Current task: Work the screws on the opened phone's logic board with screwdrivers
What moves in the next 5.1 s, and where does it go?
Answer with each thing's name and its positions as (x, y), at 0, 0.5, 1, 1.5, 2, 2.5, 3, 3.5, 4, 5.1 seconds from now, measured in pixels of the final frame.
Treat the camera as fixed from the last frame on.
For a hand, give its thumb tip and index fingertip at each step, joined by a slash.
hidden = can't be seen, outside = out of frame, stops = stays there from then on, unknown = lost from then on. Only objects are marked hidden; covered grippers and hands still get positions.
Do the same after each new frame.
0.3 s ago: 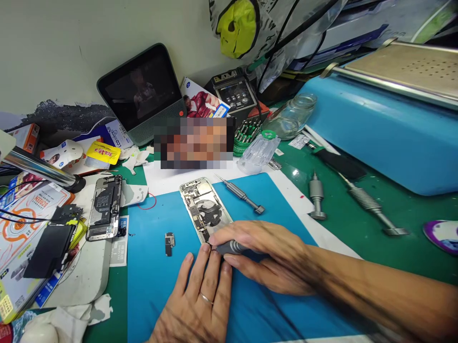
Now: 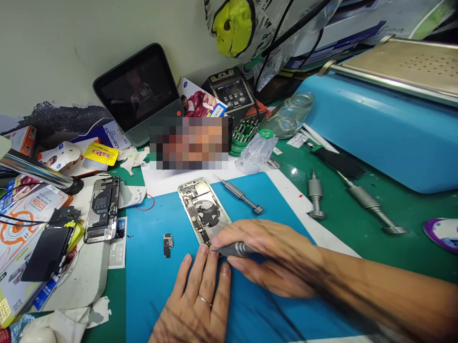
dark gray precision screwdriver: (235, 250) (235, 247) (233, 244) (225, 249) (224, 248) (224, 248) (226, 250) (226, 253) (223, 253) (228, 235)
left hand: (227, 299)/(229, 267) (231, 303)/(236, 271) (238, 312)/(237, 273) (237, 316)/(240, 275) (242, 324)/(239, 276) (243, 326)/(239, 275) (249, 335)/(239, 275) outside/(240, 275) outside/(240, 274) outside/(239, 275)
right hand: (229, 250)/(215, 246) (231, 250)/(215, 245) (232, 251)/(223, 235) (227, 254)/(217, 236) (227, 255)/(216, 234) (228, 254)/(214, 233) (228, 255)/(212, 250) (224, 261)/(208, 253) (229, 260)/(209, 259) (230, 236)/(224, 210)

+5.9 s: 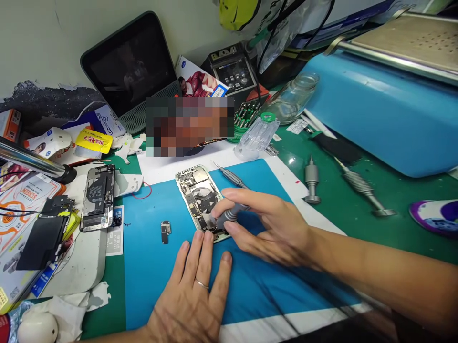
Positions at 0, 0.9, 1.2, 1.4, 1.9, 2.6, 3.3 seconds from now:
dark gray precision screwdriver: (228, 216) (230, 239) (231, 240) (232, 240) (262, 205) (254, 181) (252, 171)
left hand: outside/(230, 253) (221, 286)/(225, 255) (219, 285)/(225, 254) (218, 283)/(226, 254) (225, 291)/(228, 257) (224, 293)/(231, 262) outside/(232, 260)
right hand: (229, 222)/(224, 191) (234, 245)/(218, 228) (236, 247)/(219, 232) (235, 245)/(216, 241) (241, 213)/(262, 178) (238, 192)/(264, 148) (239, 180)/(246, 156)

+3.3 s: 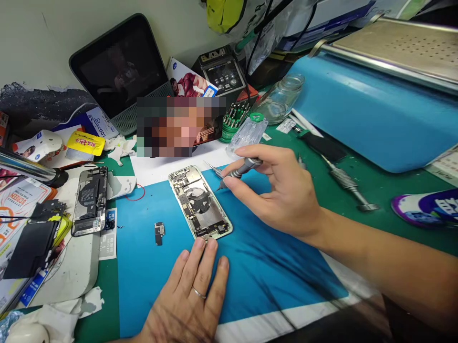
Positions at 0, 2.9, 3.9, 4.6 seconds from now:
dark gray precision screwdriver: (241, 171) (227, 206) stops
silver-gray precision screwdriver: (219, 172) hidden (227, 186) (254, 196)
left hand: outside/(225, 259) (238, 325)/(222, 266) (221, 322)/(200, 247) (214, 302)/(198, 239)

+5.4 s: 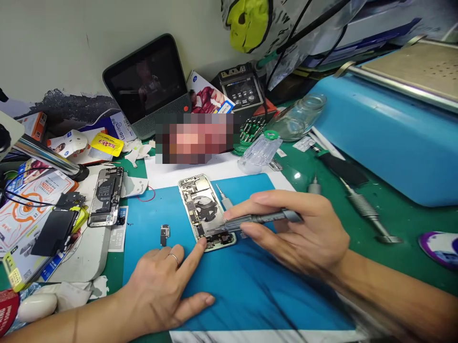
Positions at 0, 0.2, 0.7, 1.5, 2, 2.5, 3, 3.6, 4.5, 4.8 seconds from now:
silver-gray precision screwdriver: (256, 220) (262, 221) (247, 222) (243, 223) (236, 226) (235, 223) (236, 225) (237, 241) (230, 241) (231, 242)
left hand: (212, 296)/(205, 241) (211, 296)/(204, 242) (210, 295)/(203, 242) (207, 293)/(202, 243) (206, 292)/(203, 242) (207, 293)/(203, 243) (205, 291)/(202, 243) (192, 256)/(193, 244) (191, 258)/(195, 255) (191, 258)/(194, 256)
right hand: (238, 221)/(243, 198) (242, 217)/(250, 196) (238, 215)/(244, 197) (234, 214)/(234, 199) (226, 221)/(227, 220) (224, 222)/(225, 218) (227, 220)/(228, 210) (222, 239)/(224, 226) (217, 241)/(218, 229) (217, 240)/(218, 228)

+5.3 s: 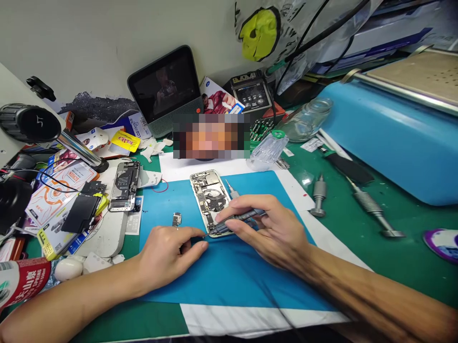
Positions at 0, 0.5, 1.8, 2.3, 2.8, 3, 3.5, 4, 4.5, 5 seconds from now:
silver-gray precision screwdriver: (236, 221) (237, 219) (231, 213) (237, 207) (255, 192) (256, 186) (256, 187) (256, 199) (241, 215) (240, 214)
left hand: (205, 243)/(206, 237) (200, 240)/(207, 241) (201, 241)/(207, 242) (201, 243)/(207, 231) (207, 259)/(218, 240) (209, 261)/(217, 236) (216, 271)/(215, 231) (216, 275)/(218, 233) (217, 277)/(218, 234) (214, 273)/(218, 233)
right hand: (227, 221)/(228, 208) (224, 221)/(225, 208) (225, 220)/(219, 197) (234, 209)/(240, 176) (247, 190)/(264, 167) (250, 182)/(266, 166) (248, 185)/(260, 164) (244, 209)/(260, 183) (230, 220)/(228, 215) (229, 221)/(229, 214)

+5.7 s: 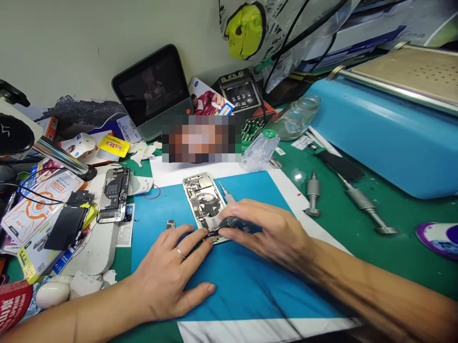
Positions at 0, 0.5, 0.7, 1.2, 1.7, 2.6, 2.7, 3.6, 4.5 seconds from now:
silver-gray precision screwdriver: (232, 224) (230, 224) (227, 226) (223, 228) (224, 227) (219, 229) (218, 230) (224, 225) (220, 229)
right hand: (222, 231)/(220, 217) (227, 228)/(219, 212) (229, 230)/(218, 216) (228, 230)/(215, 219) (232, 232)/(214, 220) (231, 234)/(209, 219) (230, 236)/(208, 222) (228, 230)/(211, 218) (227, 235)/(208, 227)

